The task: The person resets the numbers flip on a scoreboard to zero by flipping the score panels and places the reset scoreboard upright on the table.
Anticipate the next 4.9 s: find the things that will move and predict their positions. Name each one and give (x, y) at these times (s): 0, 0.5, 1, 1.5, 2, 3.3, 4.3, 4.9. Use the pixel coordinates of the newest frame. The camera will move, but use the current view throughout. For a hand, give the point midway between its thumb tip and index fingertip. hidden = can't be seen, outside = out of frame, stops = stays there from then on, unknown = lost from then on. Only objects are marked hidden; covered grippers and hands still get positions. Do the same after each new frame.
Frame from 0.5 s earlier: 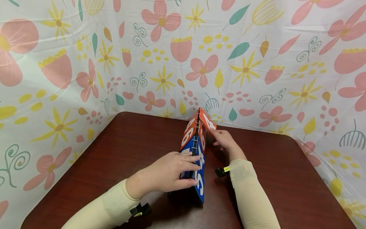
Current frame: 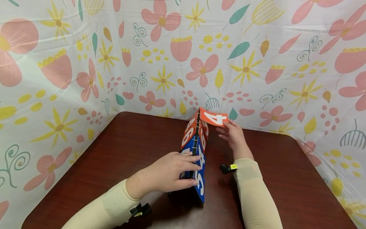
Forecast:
red score card numbered 4 (3 on back): (214, 118) (217, 109) (209, 102) (197, 99) (186, 103) (191, 123) stops
right hand: (230, 119) (230, 108) (214, 109) (201, 116) (198, 121) (204, 116) (214, 128) (220, 130)

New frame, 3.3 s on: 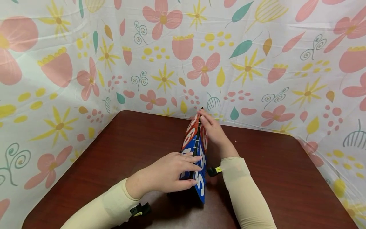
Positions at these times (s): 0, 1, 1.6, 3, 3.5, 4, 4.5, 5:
red score card numbered 3 (2 on back): hidden (206, 124) (211, 125) (213, 124) (217, 119) (218, 113) (218, 108) (216, 106)
right hand: (205, 115) (215, 127) (222, 130) (223, 125) (230, 118) (232, 112) (221, 109) (220, 106)

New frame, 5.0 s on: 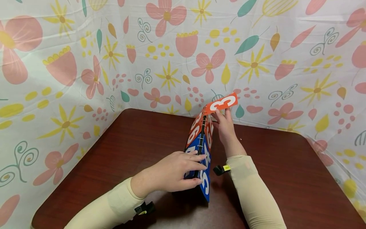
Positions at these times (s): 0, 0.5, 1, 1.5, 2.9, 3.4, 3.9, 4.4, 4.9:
red score card numbered 3 (2 on back): (221, 104) (207, 99) (189, 107) (197, 121) stops
right hand: (225, 104) (212, 109) (206, 114) (208, 114) (225, 126) (224, 127) (225, 126) (224, 125) (222, 125)

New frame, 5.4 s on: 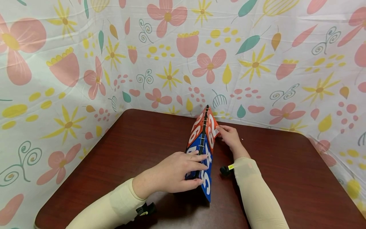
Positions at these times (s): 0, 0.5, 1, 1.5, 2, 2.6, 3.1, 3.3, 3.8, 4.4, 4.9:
red score card numbered 2 (1 on back): (213, 122) (212, 122) (212, 123) (215, 122) (217, 121) (216, 122) (218, 122) (220, 120) (223, 110) (220, 101) (196, 99)
right hand: (223, 126) (222, 126) (222, 127) (227, 126) (230, 125) (228, 129) (231, 125) (235, 121) (241, 107) (222, 105) (208, 114)

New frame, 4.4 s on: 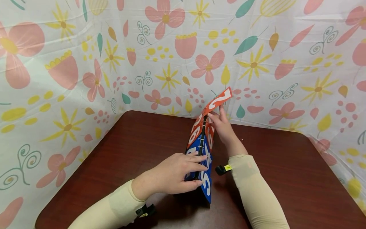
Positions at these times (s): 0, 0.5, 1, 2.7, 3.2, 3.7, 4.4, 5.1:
red score card numbered 2 (1 on back): (218, 101) (195, 100) (198, 121) stops
right hand: (221, 106) (207, 114) (208, 116) (224, 128) stops

